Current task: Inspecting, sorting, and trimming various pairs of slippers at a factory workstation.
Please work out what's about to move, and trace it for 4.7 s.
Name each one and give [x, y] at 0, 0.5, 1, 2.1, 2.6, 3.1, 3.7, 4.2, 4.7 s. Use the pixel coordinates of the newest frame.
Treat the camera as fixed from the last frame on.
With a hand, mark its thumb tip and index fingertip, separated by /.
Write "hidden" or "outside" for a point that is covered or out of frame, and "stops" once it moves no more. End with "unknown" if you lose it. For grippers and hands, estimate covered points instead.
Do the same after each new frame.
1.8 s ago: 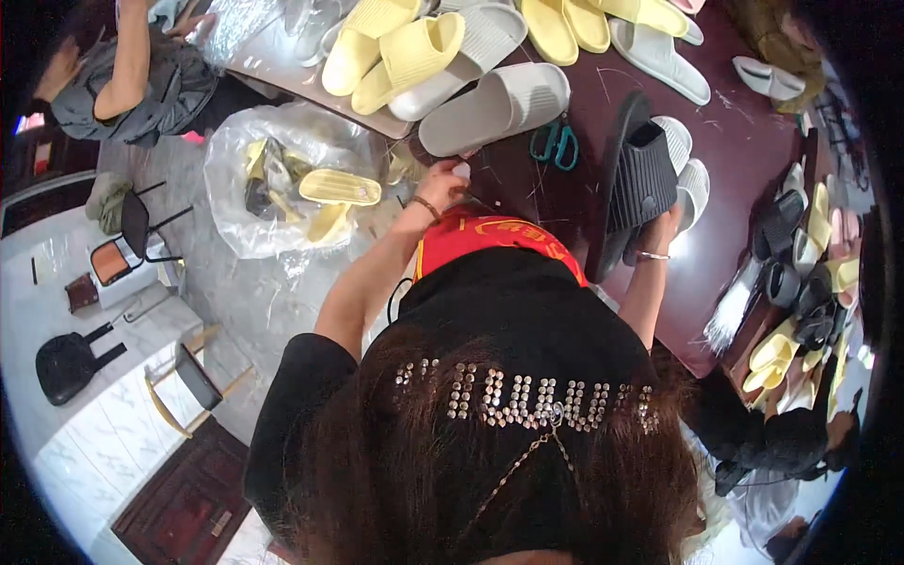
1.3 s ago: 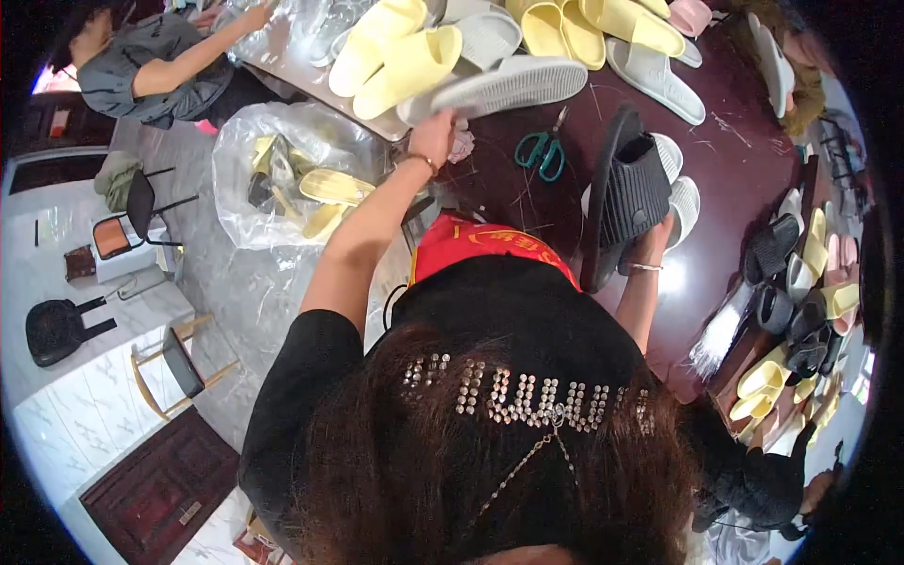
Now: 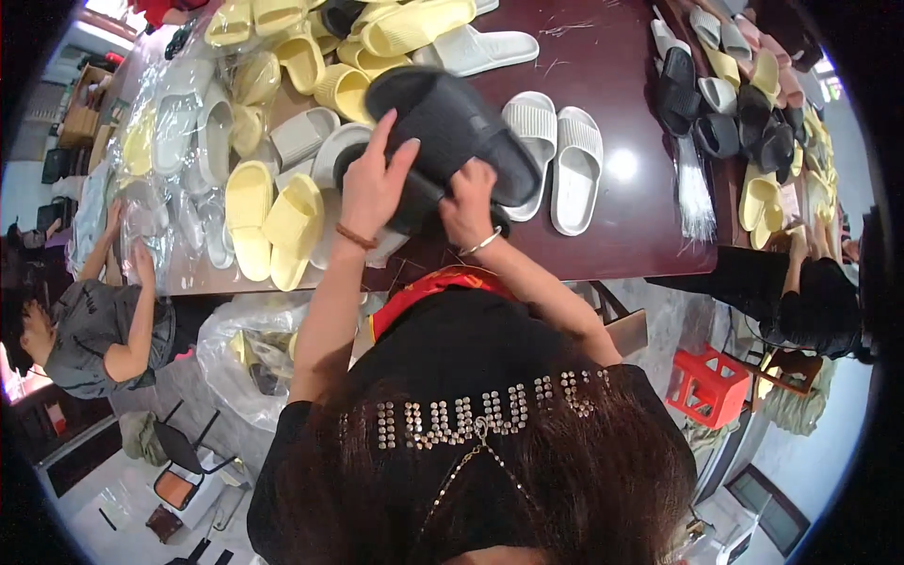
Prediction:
pair of black slippers: [441, 148] [353, 171] [334, 185] [576, 207] [544, 199] [504, 162] [492, 151] [468, 157] [468, 157]
pair of small white slippers: [554, 162] [548, 156] [608, 165] stops
light grey ribbed slipper: [420, 184] [420, 184] [420, 184] [420, 184] [414, 179] [331, 144] [381, 134] [431, 105] [446, 134]
light grey ribbed slipper: [336, 167] [336, 167] [336, 167] [336, 167] [336, 167] [274, 159] [305, 155] [308, 152] [269, 149]
left hand: [411, 151]/[388, 125] [297, 185]/[301, 177] [282, 202]/[287, 190] [397, 201]/[368, 175] [383, 168]/[377, 163] [298, 150]/[294, 151] [330, 147]/[330, 138] [374, 123]/[363, 114] [324, 137]/[301, 117]
right hand: [450, 191]/[457, 178] [536, 157]/[557, 148] [615, 153]/[624, 140] [598, 219]/[602, 204] [572, 203]/[572, 189] [515, 156]/[522, 149] [502, 150]/[518, 134] [431, 142]/[450, 112] [456, 148]/[460, 137]

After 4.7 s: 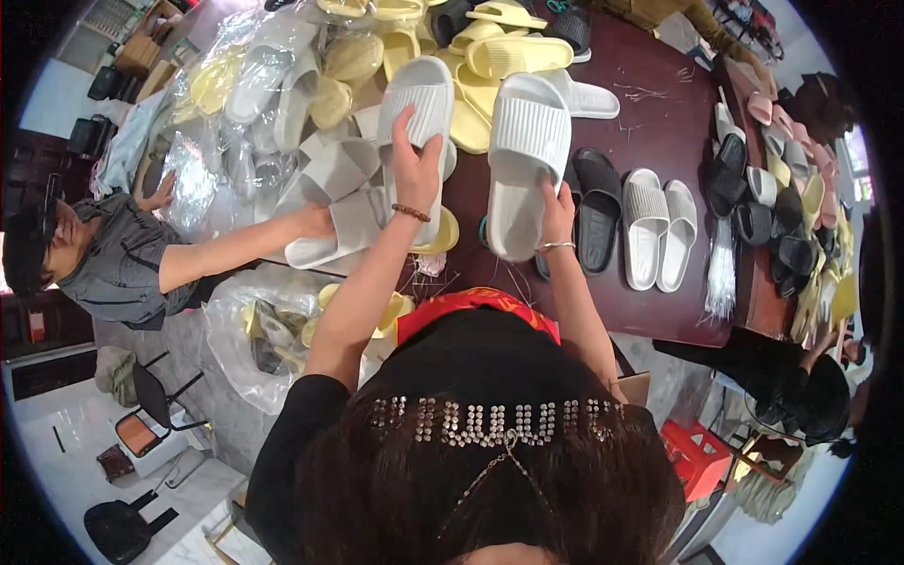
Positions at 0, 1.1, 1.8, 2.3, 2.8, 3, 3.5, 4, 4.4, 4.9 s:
light grey ribbed slipper: [525, 167] [495, 181] [505, 143] [489, 105] [552, 200] [578, 230] [569, 230] [588, 224] [559, 219] [563, 220]
light grey ribbed slipper: [415, 134] [411, 164] [462, 160] [536, 98] [599, 213] [626, 244] [620, 242] [631, 237] [609, 226] [614, 231]
yellow ribbed slipper: [334, 192] [334, 192] [334, 192] [381, 222] [358, 157] [357, 155] [357, 155] [357, 155] [350, 151] [348, 151]
yellow ribbed slipper: [439, 230] [439, 230] [439, 230] [439, 230] [439, 230] [439, 230] [414, 217] stops
left hand: [432, 137]/[415, 110] [382, 184]/[369, 157] [390, 226]/[388, 212] [395, 249]/[401, 223] [348, 160]/[337, 136] [403, 271]/[417, 244] [402, 242]/[402, 204] [384, 241]/[376, 209] [336, 187]/[302, 161] [324, 163]/[325, 145]
right hand: [540, 185]/[543, 175] [471, 194]/[495, 171] [483, 139]/[492, 149] [547, 84]/[522, 73] [611, 212]/[595, 192] [613, 257]/[596, 241] [596, 239]/[573, 234] [604, 233]/[584, 227] [608, 276]/[591, 265] [615, 293]/[602, 279]

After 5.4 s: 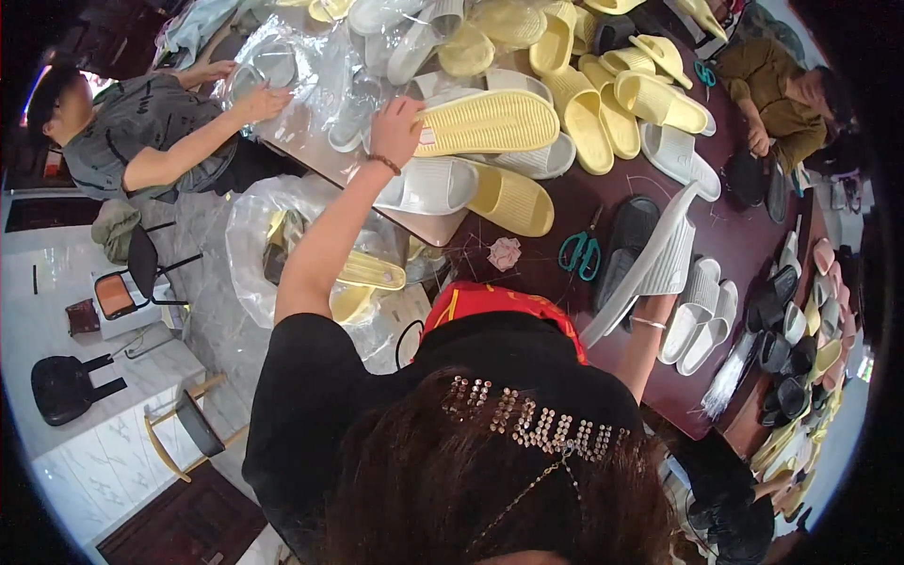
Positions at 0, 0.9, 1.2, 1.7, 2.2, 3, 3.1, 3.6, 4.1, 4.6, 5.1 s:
light grey ribbed slipper: [653, 268] [631, 205] [679, 196] [695, 288] [682, 289] [655, 274] [660, 278] [658, 265] [666, 249] [640, 242] [652, 250]
light grey ribbed slipper: [643, 268] [578, 204] [636, 204] [643, 268] [627, 268] [602, 270] [605, 273] [602, 257] [604, 260] [575, 267] [592, 267]
yellow ribbed slipper: [480, 123] [483, 105] [443, 51] [585, 113] [532, 113] [524, 97] stops
yellow ribbed slipper: [506, 198] [498, 183] [515, 116] [533, 109] [590, 151] [644, 167] stops
left hand: [423, 127]/[421, 106] [446, 131]/[440, 115] [402, 70]/[432, 76] [541, 118]/[568, 139] [519, 141]/[517, 122] [642, 219]/[651, 206] [646, 223]/[652, 214] [659, 190]/[657, 197] [620, 214]/[630, 194] [604, 209]/[610, 193] [570, 228]/[577, 220]
right hand: [674, 266]/[668, 252] [610, 194]/[614, 200] [665, 207]/[660, 207] [674, 281]/[675, 276] [654, 289]/[662, 290] [621, 279]/[625, 281] [625, 286]/[631, 283] [621, 273]/[633, 263] [629, 265]/[633, 260] [614, 272]/[618, 258] [627, 272]/[636, 253]

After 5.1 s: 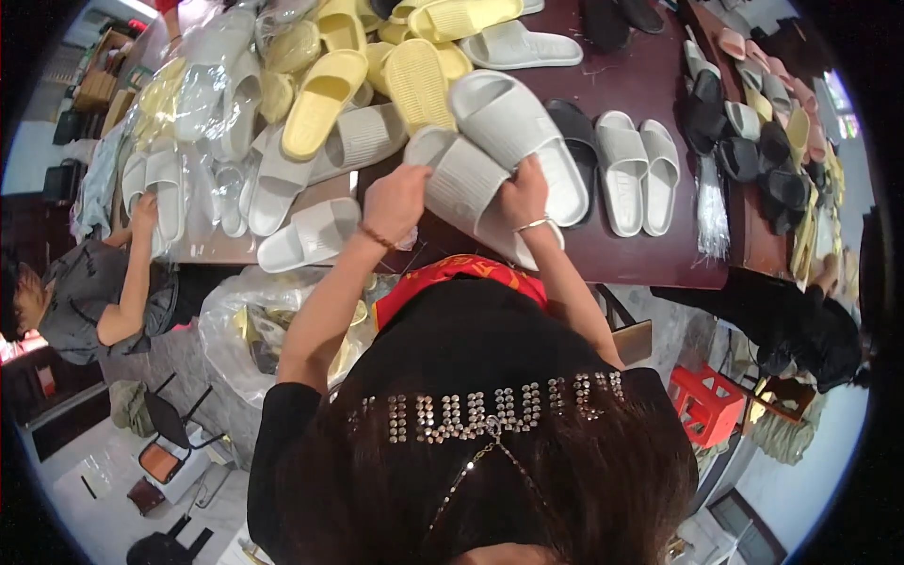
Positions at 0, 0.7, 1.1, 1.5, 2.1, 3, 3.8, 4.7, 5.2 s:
light grey ribbed slipper: [520, 141] [471, 144] [559, 153] [504, 157] [474, 128] [631, 264] [640, 206] [628, 206] [628, 206]
light grey ribbed slipper: [473, 195] [442, 212] [497, 189] [460, 218] [449, 208] [589, 266] [584, 201] [577, 180] [577, 180]
yellow ribbed slipper: [323, 103] [323, 103] [323, 103] [323, 103] [323, 103] [323, 103] [323, 103] [425, 118] [470, 129]
yellow ribbed slipper: [420, 85] [420, 85] [420, 85] [420, 85] [420, 85] [420, 85] [406, 73] [328, 48] [509, 124]
left hand: [420, 176]/[424, 165] [393, 167]/[395, 155] [416, 179]/[417, 162] [448, 170]/[440, 150] [423, 156]/[430, 145] [540, 190]/[547, 172] [457, 127]/[422, 92] [356, 119]/[402, 96] [447, 149]/[426, 139]
right hand: [509, 176]/[506, 155] [471, 198]/[467, 188] [541, 186]/[542, 173] [494, 198]/[487, 176] [546, 167]/[565, 129] [620, 269]/[620, 262] [611, 207]/[624, 206] [535, 177]/[544, 155] [539, 140]/[523, 136]

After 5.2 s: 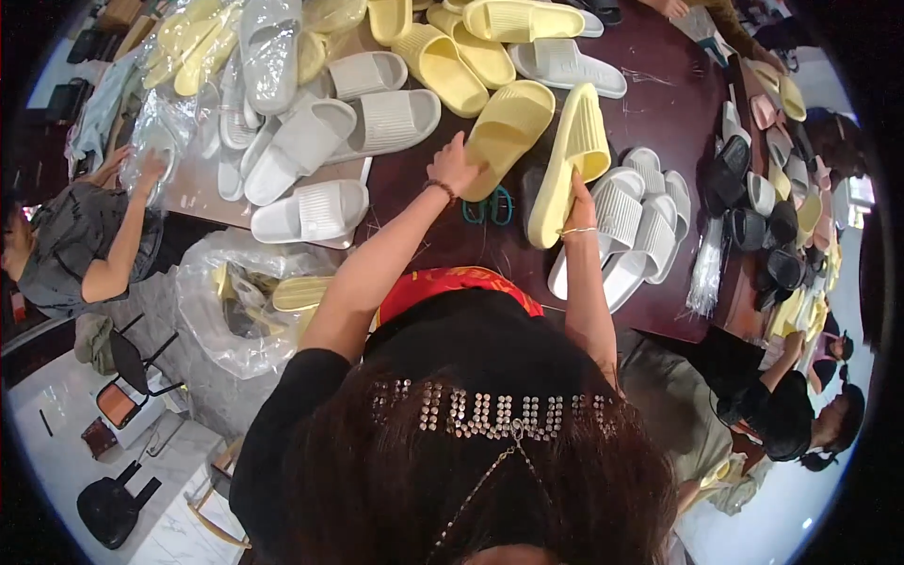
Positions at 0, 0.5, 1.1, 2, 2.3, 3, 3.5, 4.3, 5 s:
yellow ribbed slipper: [506, 138] [495, 110] [460, 70] [465, 127] [477, 144] [461, 158] [461, 158] [444, 151] [500, 113]
yellow ribbed slipper: [568, 162] [624, 188] [557, 161] [574, 198] [546, 184] [536, 176] [528, 168] [520, 153] [548, 129]
teal-handled scissors: [489, 205] [489, 205] [489, 205] [489, 205] [489, 205] [489, 205] [489, 205] [477, 214] [457, 219]
left hand: [479, 154]/[459, 138] [464, 131]/[469, 126] [413, 100]/[408, 86] [425, 134]/[433, 128] [435, 155]/[439, 150] [438, 174]/[436, 171] [482, 218]/[485, 196] [457, 217]/[462, 209] [411, 232]/[442, 204]
right hand: [574, 171]/[558, 162] [601, 180]/[557, 145] [559, 164]/[567, 140] [542, 220]/[527, 210] [547, 232]/[554, 221] [537, 194]/[548, 189] [508, 185]/[520, 166] [468, 157]/[495, 145] [540, 120]/[547, 110]

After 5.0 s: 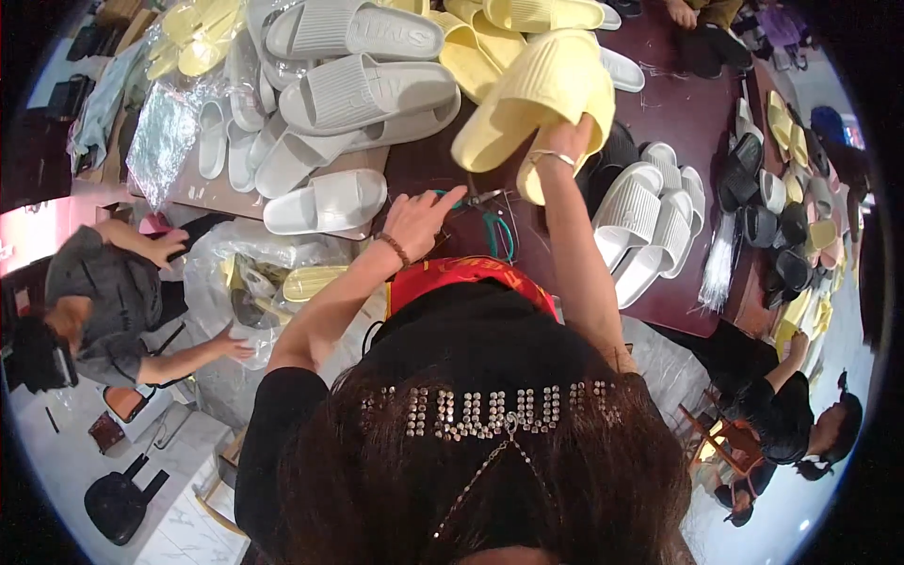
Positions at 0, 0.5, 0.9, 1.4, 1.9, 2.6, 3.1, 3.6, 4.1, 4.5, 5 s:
yellow ribbed slipper: [520, 102] [508, 151] [459, 174] [464, 169] [465, 166] [452, 170] [461, 166] [480, 206] [474, 185] [459, 183] [542, 165]
yellow ribbed slipper: [572, 120] [572, 146] [519, 160] [522, 158] [524, 159] [512, 173] [519, 177] [538, 194] [525, 171] [517, 181] [604, 200]
teal-handled scissors: [477, 209] [432, 182] [419, 163] [422, 149] [426, 141] [424, 132] [435, 135] [442, 161] [406, 213] [399, 214] [454, 169]
left hand: [429, 221]/[461, 193] [408, 198]/[402, 158] [440, 175]/[418, 145] [433, 159]/[411, 139] [446, 144]/[419, 127] [436, 140]/[419, 120] [444, 141]/[434, 111] [454, 166]/[446, 150] [418, 204]/[410, 188] [411, 205]/[397, 185] [448, 181]/[452, 161]
right hand: [559, 110]/[566, 100] [549, 153]/[557, 141] [489, 169]/[501, 158] [497, 165]/[499, 152] [495, 173]/[513, 158] [472, 177]/[494, 165] [485, 174]/[491, 178] [496, 201]/[510, 195] [485, 180]/[499, 185] [480, 178]/[490, 184] [603, 189]/[575, 176]

